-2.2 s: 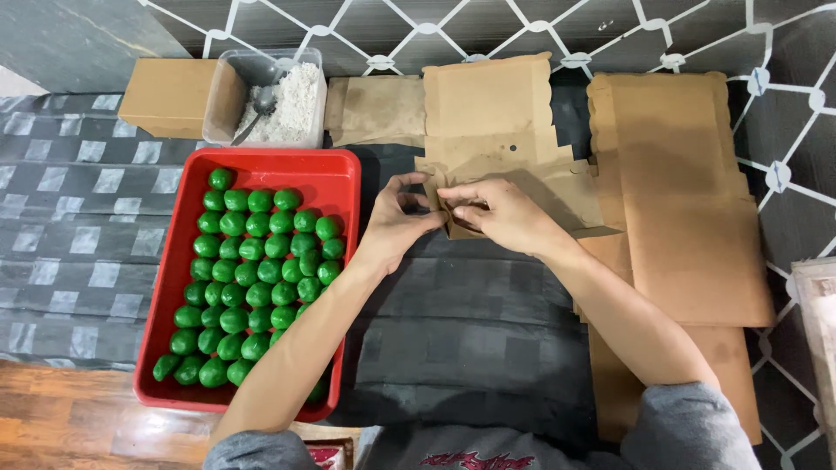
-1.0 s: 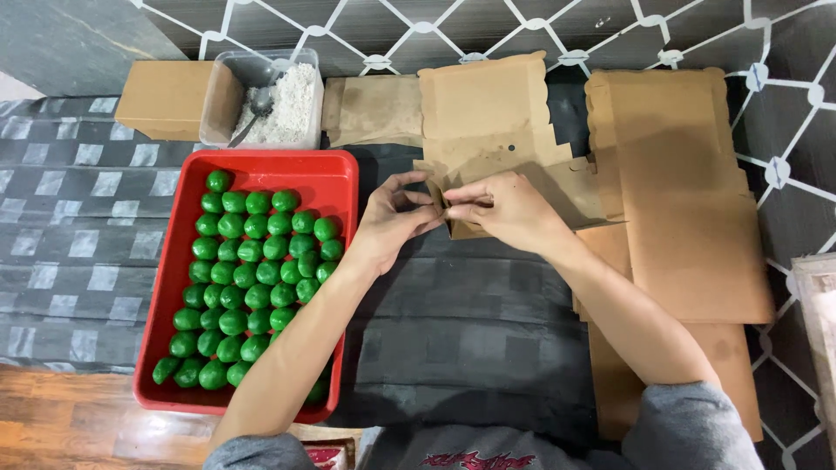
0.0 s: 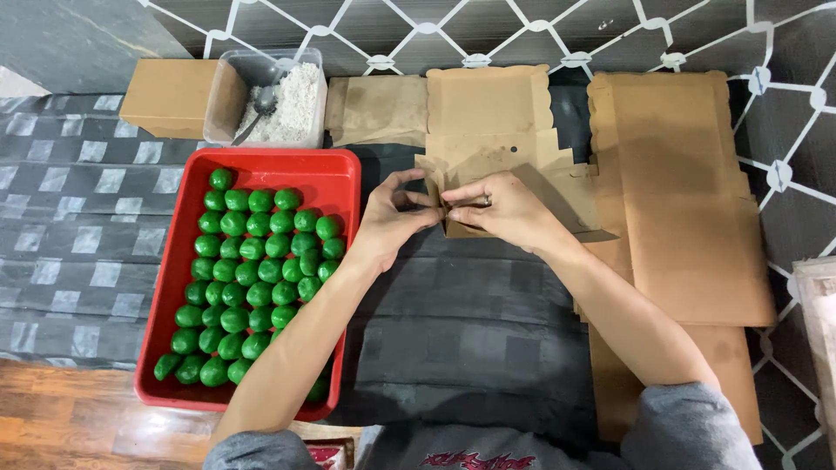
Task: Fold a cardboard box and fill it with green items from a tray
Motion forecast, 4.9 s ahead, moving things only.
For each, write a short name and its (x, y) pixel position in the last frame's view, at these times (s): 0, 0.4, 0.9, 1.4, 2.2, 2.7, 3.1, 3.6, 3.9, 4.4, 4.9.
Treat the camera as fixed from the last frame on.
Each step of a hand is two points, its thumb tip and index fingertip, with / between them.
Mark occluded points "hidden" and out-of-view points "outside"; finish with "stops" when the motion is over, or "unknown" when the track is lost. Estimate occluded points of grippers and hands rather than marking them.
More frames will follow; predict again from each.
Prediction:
left hand: (443, 216)/(426, 176) (443, 214)/(428, 176) (437, 215)/(426, 177) (436, 213)/(427, 179) (478, 218)/(481, 205) (472, 255)/(490, 253) (370, 280)/(362, 256) (358, 267)/(356, 240) (468, 259)/(460, 233) (578, 224)/(565, 227) (549, 198)/(557, 195)
right hand: (453, 215)/(441, 194) (452, 216)/(442, 197) (447, 223)/(440, 196) (446, 231)/(430, 192) (578, 177)/(576, 159) (570, 189)/(572, 174) (571, 188)/(571, 176) (569, 187)/(568, 177) (564, 181)/(562, 170) (562, 173)/(558, 160) (565, 168)/(557, 162)

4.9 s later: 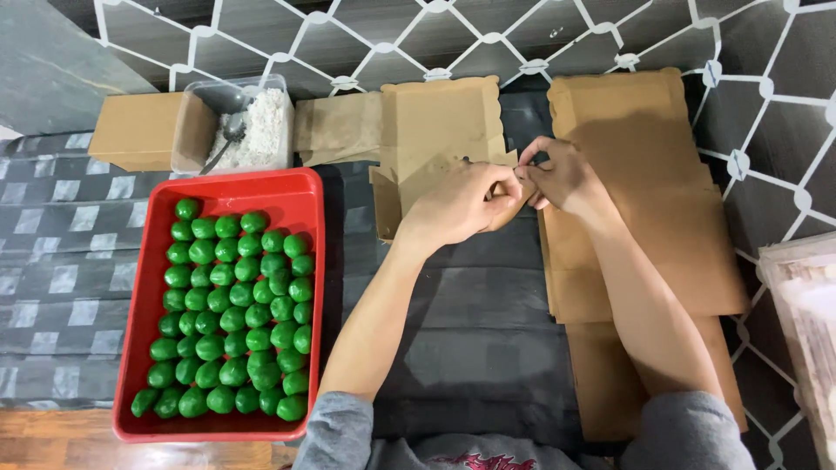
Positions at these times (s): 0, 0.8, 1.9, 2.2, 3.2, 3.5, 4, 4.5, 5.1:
left hand: (504, 202)/(512, 199) (482, 177)/(493, 172) (497, 200)/(491, 175) (496, 203)/(493, 193) (485, 212)/(496, 173) (488, 220)/(499, 175) (493, 222)/(499, 177) (500, 225)/(502, 185) (497, 226)/(499, 190)
right hand: (525, 171)/(517, 166) (526, 166)/(519, 164) (494, 203)/(490, 195) (500, 214)/(491, 187) (493, 215)/(499, 177) (497, 219)/(498, 179) (499, 217)/(499, 181) (497, 219)/(497, 195) (499, 225)/(496, 194)

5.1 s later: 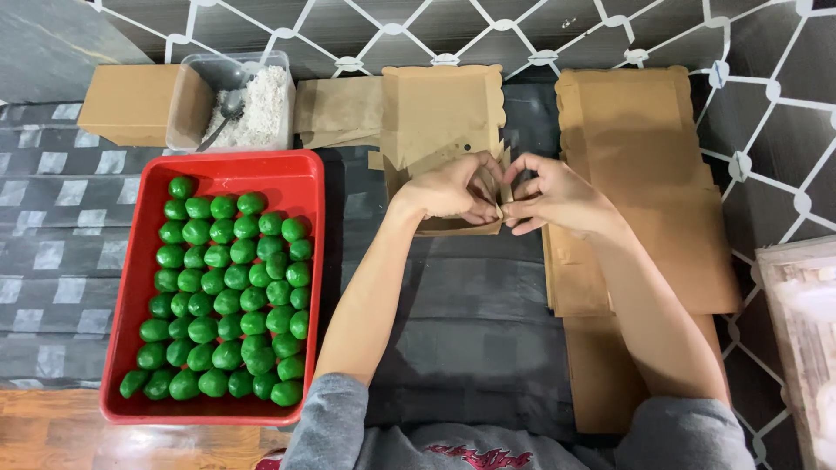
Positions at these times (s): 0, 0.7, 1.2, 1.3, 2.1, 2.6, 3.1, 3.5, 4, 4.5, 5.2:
left hand: (500, 217)/(503, 180) (496, 209)/(502, 179) (498, 219)/(501, 182) (501, 218)/(505, 182) (499, 225)/(510, 183) (493, 224)/(508, 185) (520, 200)/(512, 184) (513, 214)/(507, 192) (511, 220)/(509, 196) (507, 217)/(507, 198) (507, 200)/(509, 195)
right hand: (502, 216)/(500, 184) (494, 211)/(501, 181) (506, 208)/(500, 181) (510, 208)/(503, 179) (510, 218)/(502, 185) (509, 218)/(510, 197) (510, 205)/(504, 203) (532, 163)/(523, 134) (478, 144)/(469, 118) (494, 134)/(483, 121) (498, 154)/(486, 140)

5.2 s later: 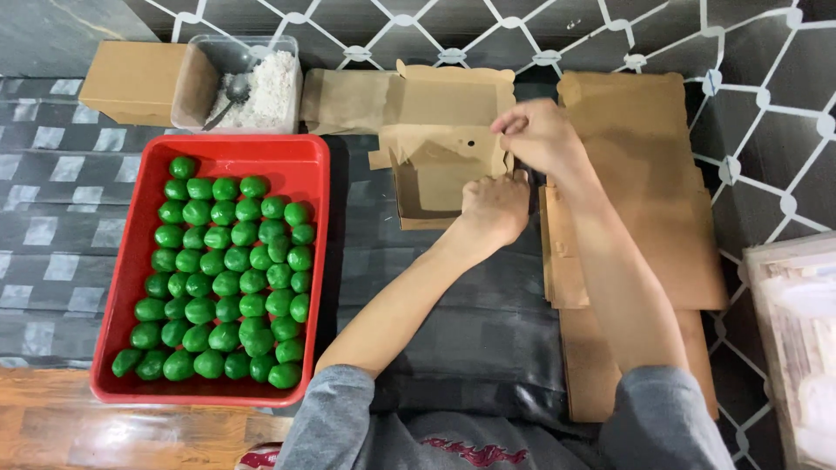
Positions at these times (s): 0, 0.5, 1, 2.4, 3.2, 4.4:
left hand: (512, 195)/(513, 191) (511, 193)/(510, 204) (523, 171)/(520, 170) (491, 161)/(499, 148) (493, 159)/(499, 150) (500, 156)/(500, 147)
right hand: (506, 148)/(494, 135) (512, 144)/(498, 128) (516, 150)/(505, 132) (498, 161)/(514, 141) (498, 153)/(513, 143) (498, 156)/(508, 156)

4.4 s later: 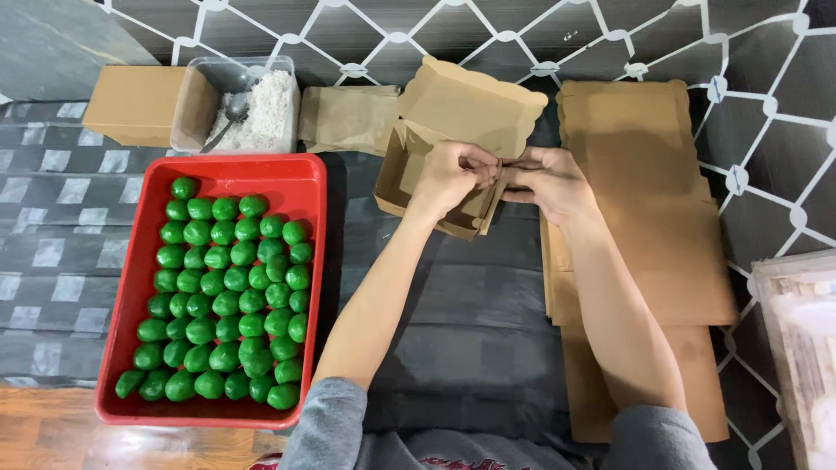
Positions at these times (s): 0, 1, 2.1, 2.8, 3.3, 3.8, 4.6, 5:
brown cardboard folding box: (456, 153) (454, 153) (481, 160) (476, 158) (474, 159) (472, 155) (476, 147) (477, 149)
left hand: (496, 171)/(496, 161) (489, 179)/(488, 179) (428, 153)/(420, 128) (419, 149)/(403, 149) (396, 155)/(383, 158) (403, 159)/(394, 162) (410, 144)/(418, 159) (414, 147)/(420, 157)
right hand: (492, 172)/(502, 172) (499, 162)/(503, 161) (523, 177)/(558, 89) (424, 137)/(392, 122) (440, 131)/(425, 130) (434, 146)/(429, 149) (433, 153)/(424, 143) (438, 151)/(427, 136)

